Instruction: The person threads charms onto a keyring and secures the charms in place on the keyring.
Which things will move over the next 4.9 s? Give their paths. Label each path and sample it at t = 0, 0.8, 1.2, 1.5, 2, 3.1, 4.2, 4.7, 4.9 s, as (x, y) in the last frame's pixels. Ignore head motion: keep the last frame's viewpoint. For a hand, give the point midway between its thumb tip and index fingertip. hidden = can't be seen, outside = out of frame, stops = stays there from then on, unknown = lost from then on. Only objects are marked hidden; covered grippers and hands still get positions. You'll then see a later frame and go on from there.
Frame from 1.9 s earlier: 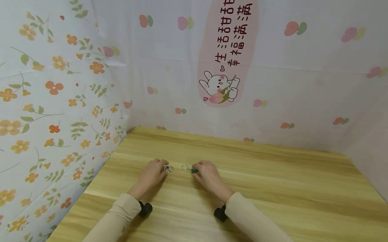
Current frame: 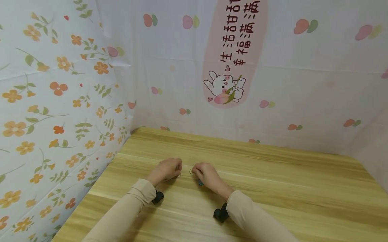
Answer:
silver key on keyring: (179, 175) (191, 174) (205, 178) (216, 187) (218, 191) (219, 196) stops
teal charm with ring: (199, 182) (210, 188) (215, 182) (230, 185) (234, 192) (229, 202) (233, 192) stops
left hand: (181, 173) (193, 173) (206, 179) (215, 187) (219, 191) (218, 192) (219, 191) stops
right hand: (194, 173) (203, 175) (214, 180) (220, 183) (224, 190) stops

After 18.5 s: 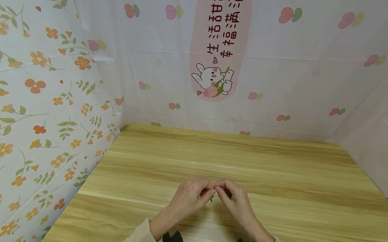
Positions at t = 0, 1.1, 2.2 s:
silver key on keyring: (212, 197) (215, 195) (223, 198)
teal charm with ring: (228, 193) (234, 195) (244, 201)
left hand: (215, 195) (217, 187) (224, 196)
right hand: (217, 190) (223, 192) (241, 206)

